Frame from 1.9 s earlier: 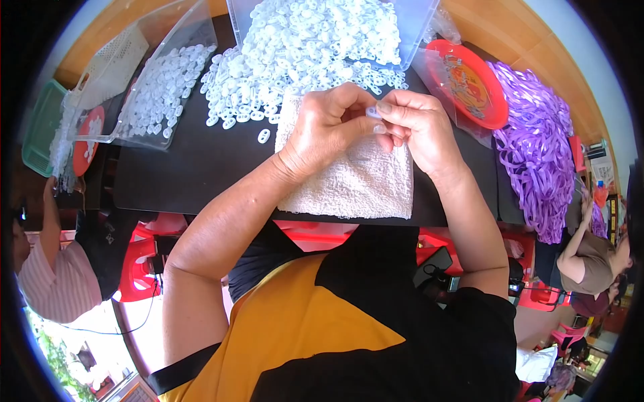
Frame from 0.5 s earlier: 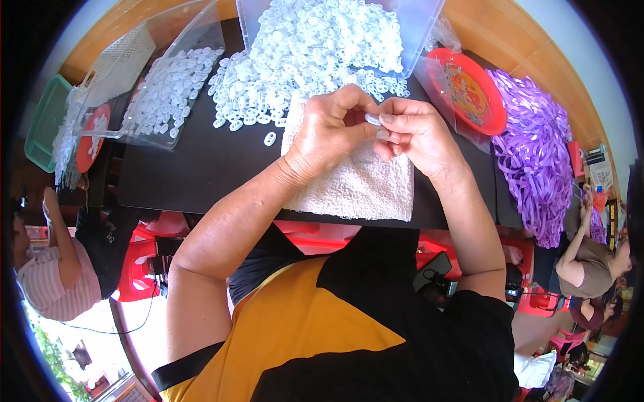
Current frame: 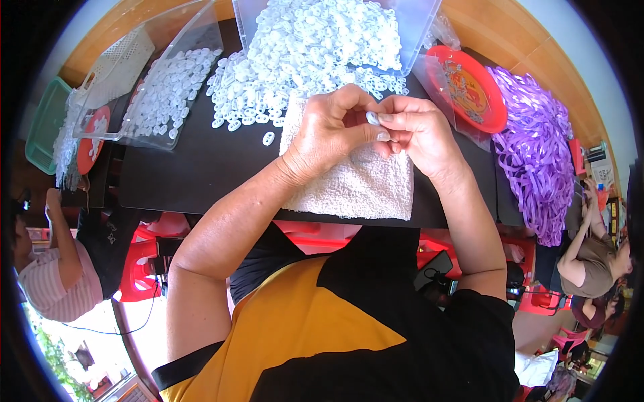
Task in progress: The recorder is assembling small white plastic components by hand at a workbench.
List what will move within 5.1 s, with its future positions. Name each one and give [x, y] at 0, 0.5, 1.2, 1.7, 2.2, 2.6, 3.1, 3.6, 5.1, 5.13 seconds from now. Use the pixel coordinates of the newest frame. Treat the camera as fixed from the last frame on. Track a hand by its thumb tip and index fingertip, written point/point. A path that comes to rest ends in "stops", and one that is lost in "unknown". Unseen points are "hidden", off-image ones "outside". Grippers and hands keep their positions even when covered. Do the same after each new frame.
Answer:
left hand: [385, 134]/[376, 116] [380, 133]/[371, 121] [382, 131]/[374, 115] [379, 127]/[369, 116] [380, 133]/[372, 123] [384, 128]/[376, 113] [381, 127]/[374, 109] [378, 126]/[375, 107] [372, 118]/[371, 107] [371, 118]/[371, 107]

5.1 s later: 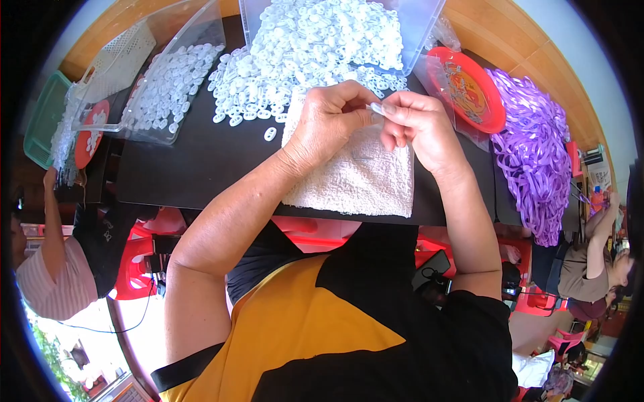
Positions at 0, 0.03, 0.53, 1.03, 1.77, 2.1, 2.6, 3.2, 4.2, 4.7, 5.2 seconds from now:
small white oval plastic piece: [377, 109] [378, 109] [377, 103] [407, 93] [428, 119] [427, 119] [427, 122] [434, 120] [433, 125] [399, 114] [376, 95]
left hand: [374, 115]/[373, 105] [373, 116]/[372, 105] [370, 107]/[369, 107] [372, 108]/[371, 108] [376, 111]/[372, 106] [378, 120]/[375, 116] [384, 130]/[381, 123] [378, 122]/[377, 119] [380, 125]/[377, 124] [388, 120]/[391, 123] [368, 101]/[369, 106]
right hand: [387, 103]/[383, 117] [387, 104]/[383, 117] [379, 110]/[379, 112] [404, 93]/[409, 93] [434, 123]/[438, 122] [434, 124]/[436, 122] [437, 126]/[436, 123] [435, 116]/[441, 127] [437, 127]/[444, 128] [404, 112]/[405, 122] [381, 88]/[380, 100]

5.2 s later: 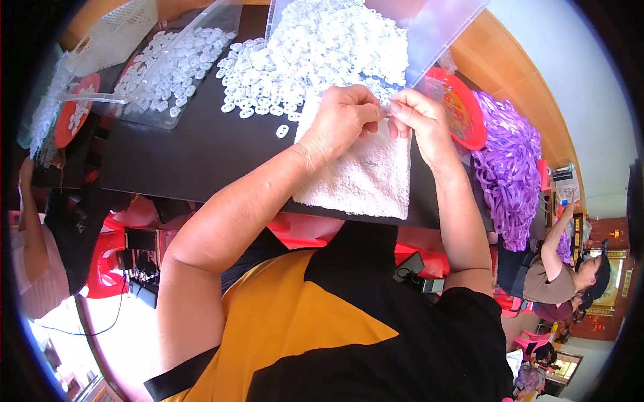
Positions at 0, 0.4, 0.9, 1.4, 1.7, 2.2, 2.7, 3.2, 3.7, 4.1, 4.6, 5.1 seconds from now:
small white oval plastic piece: [387, 109] [383, 102] [383, 118] [381, 121] [377, 119] [378, 124] [380, 119] [378, 107] [387, 102] [393, 113] hidden hidden
left hand: [381, 113]/[379, 117] [381, 113]/[377, 106] [390, 131]/[385, 113] [387, 132]/[384, 117] [388, 130]/[379, 121] [385, 132]/[376, 121] [391, 128]/[385, 121] [377, 107]/[374, 115] [361, 93]/[364, 99] [351, 82]/[351, 88] [357, 87]/[358, 93] [359, 91]/[357, 96]
right hand: [393, 103]/[388, 113] [395, 96]/[388, 107] [396, 110]/[389, 124] [394, 112]/[388, 125] [391, 113]/[385, 125] [390, 114]/[384, 128] [394, 105]/[383, 123] [388, 111]/[385, 118] [396, 102]/[395, 103] [407, 101]/[409, 98] [395, 115]/[396, 108] [387, 113]/[391, 107]

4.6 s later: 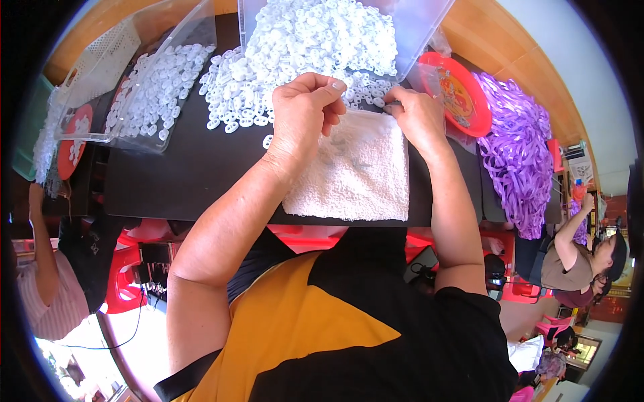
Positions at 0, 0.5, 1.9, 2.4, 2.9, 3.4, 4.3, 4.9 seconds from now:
left hand: [340, 85]/[342, 91] [343, 89]/[342, 95] [363, 120]/[363, 114] [404, 174]/[400, 167] [340, 176]/[342, 172] [340, 180]/[343, 172] [336, 180]/[339, 172] [325, 167]/[327, 159]
right hand: [391, 108]/[391, 100] [381, 106]/[386, 100] [456, 44]/[452, 42] [374, 100]/[366, 95] [311, 93]/[309, 90] [383, 94]/[383, 89] [376, 94]/[375, 90] [376, 90]/[371, 87]

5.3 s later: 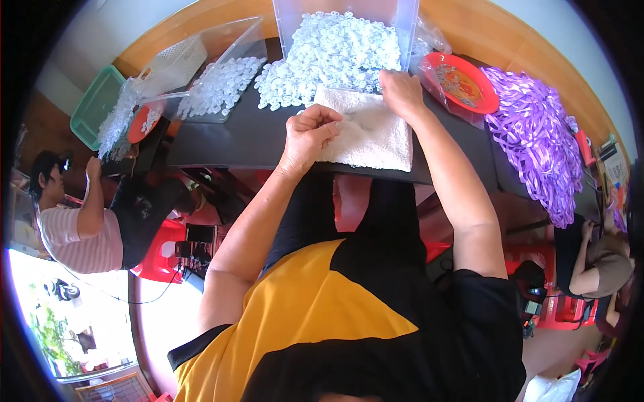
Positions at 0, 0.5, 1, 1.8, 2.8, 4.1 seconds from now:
small translucent white plastic part: hidden [357, 92] [342, 102] [345, 98] [349, 101] [345, 104]
left hand: [337, 127]/[339, 120] [334, 103]/[340, 113] [343, 97]/[349, 104] [338, 97]/[343, 103] [347, 105]/[345, 109] [344, 104]/[342, 105]
right hand: [388, 86]/[384, 83] [365, 90]/[363, 82] [352, 101]/[353, 96] [350, 104]/[346, 91] [352, 99]/[352, 106] [387, 112]/[382, 111]

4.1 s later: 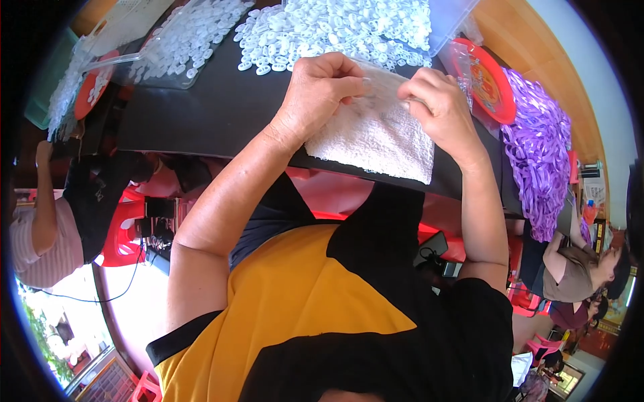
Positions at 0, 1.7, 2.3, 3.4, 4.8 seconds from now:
small translucent white plastic part: [366, 82] [365, 84] [366, 85] [380, 62] [388, 58]
left hand: [366, 83]/[361, 82] [365, 86]/[362, 86] [365, 86]/[363, 86] [375, 62]/[373, 67] [382, 54]/[382, 60]
right hand: [414, 102]/[409, 100] [416, 110]/[412, 107] [401, 113]/[395, 111] [385, 59]/[383, 58] [397, 58]/[397, 60]

